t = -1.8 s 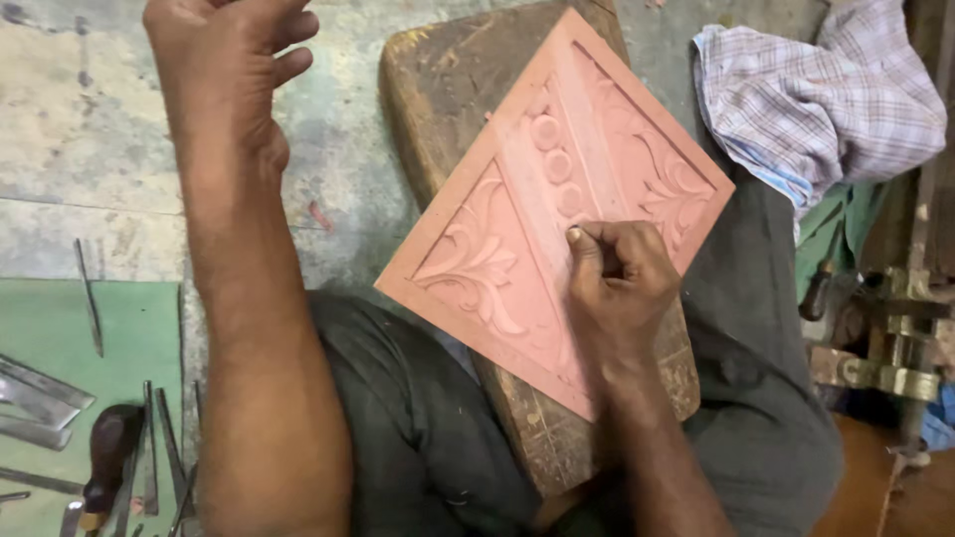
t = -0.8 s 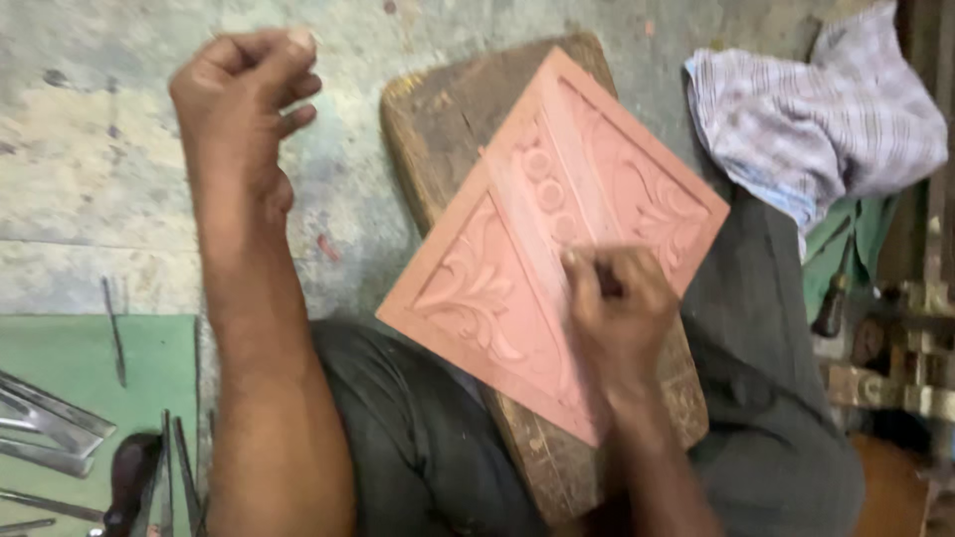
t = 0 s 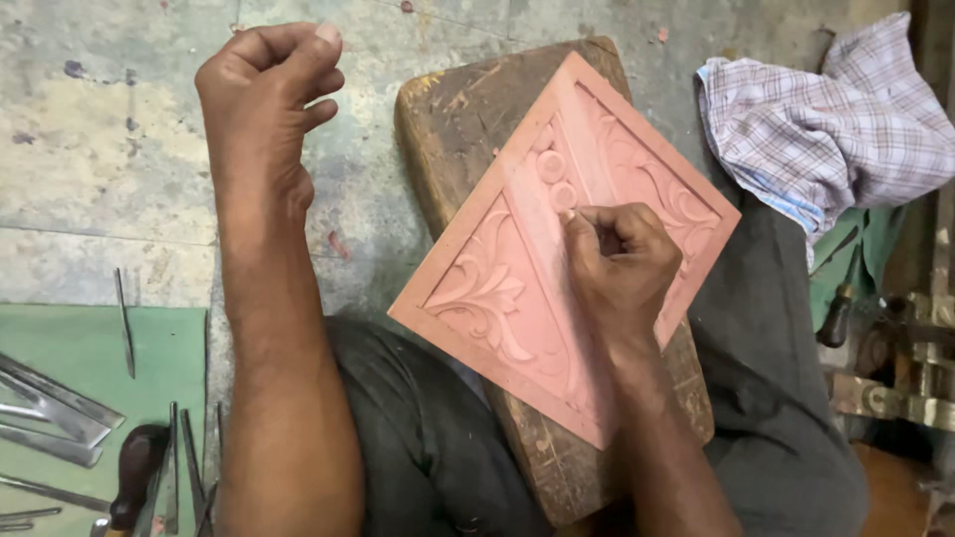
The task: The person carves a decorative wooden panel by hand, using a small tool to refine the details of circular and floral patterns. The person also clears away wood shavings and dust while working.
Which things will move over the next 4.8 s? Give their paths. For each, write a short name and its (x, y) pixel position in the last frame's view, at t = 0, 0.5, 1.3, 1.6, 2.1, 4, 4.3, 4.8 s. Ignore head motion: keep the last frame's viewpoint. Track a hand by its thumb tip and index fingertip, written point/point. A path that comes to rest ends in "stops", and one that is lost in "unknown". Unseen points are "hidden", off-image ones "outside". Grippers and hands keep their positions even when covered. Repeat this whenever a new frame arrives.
small grey piece of sandpaper: (571, 212) (572, 203) (565, 216) (567, 206) (561, 185) (598, 299) (593, 299) (584, 274)
left hand: (332, 39)/(324, 40) (331, 28)/(322, 41) (321, 17)/(314, 25) (320, 23)/(312, 25) (325, 24)/(317, 30) (318, 45)/(302, 37) (326, 43)/(308, 38) (325, 44)/(308, 45)
right hand: (575, 217)/(586, 227) (579, 212)/(586, 217) (569, 219)/(578, 222) (571, 211)/(574, 217) (564, 187)/(571, 200) (610, 309)/(622, 312) (604, 307)/(615, 310) (586, 283)/(596, 285)

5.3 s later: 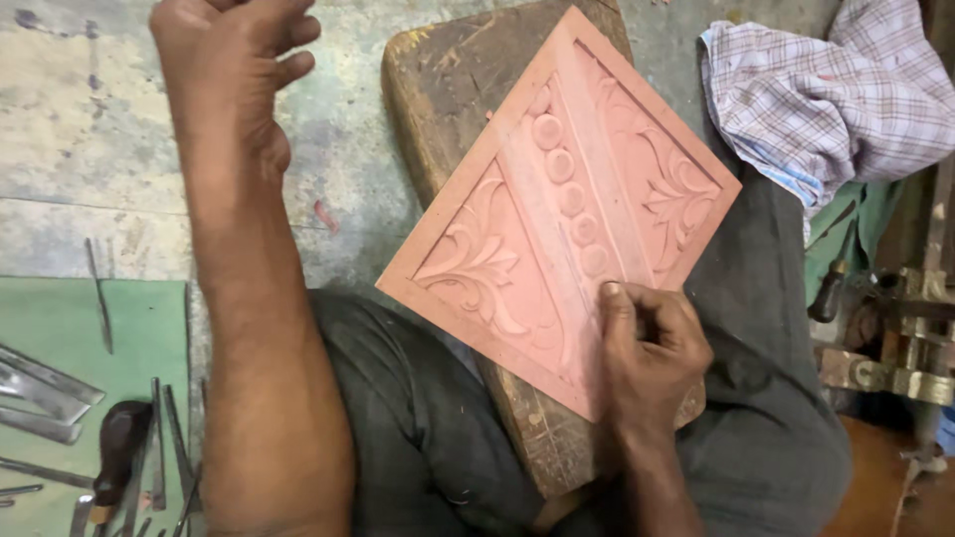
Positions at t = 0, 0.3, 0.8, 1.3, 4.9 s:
small grey piece of sandpaper: (610, 283) (584, 255) (583, 263) (583, 264) (599, 361)
right hand: (614, 285)/(618, 287) (591, 261)/(598, 266) (584, 258)/(590, 264) (592, 264)/(597, 270) (599, 361)/(614, 351)

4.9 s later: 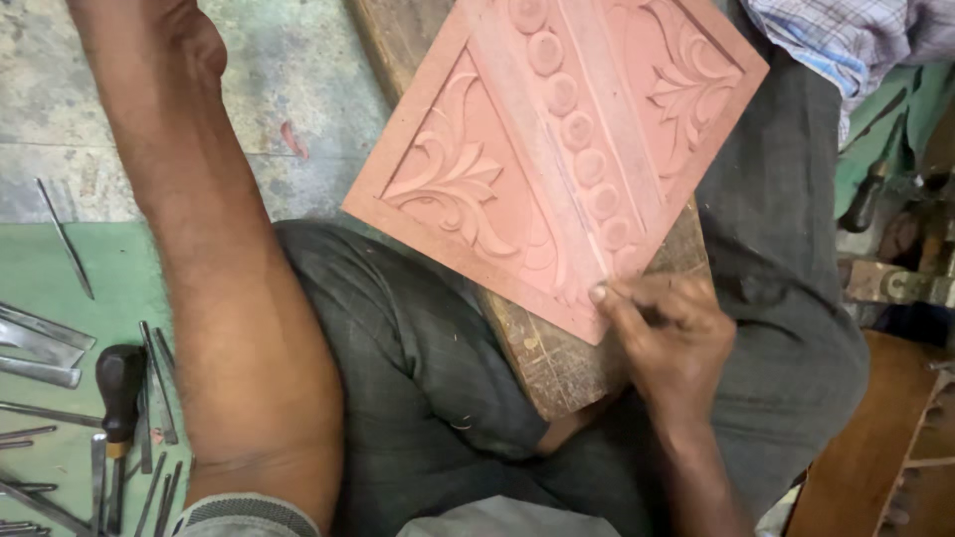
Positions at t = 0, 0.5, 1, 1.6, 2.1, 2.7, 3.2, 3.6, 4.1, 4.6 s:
small grey piece of sandpaper: (600, 288) (563, 232) (541, 192) (565, 255) (501, 116) (469, 59) (625, 193) (589, 122) (636, 195) (681, 297)
right hand: (600, 288)/(617, 276) (570, 238)/(591, 235) (550, 208)/(565, 201) (567, 259)/(584, 254) (499, 116)/(523, 117) (474, 67)/(505, 81) (629, 206)/(643, 198) (592, 135)/(617, 142) (640, 201)/(655, 198) (687, 299)/(688, 303)

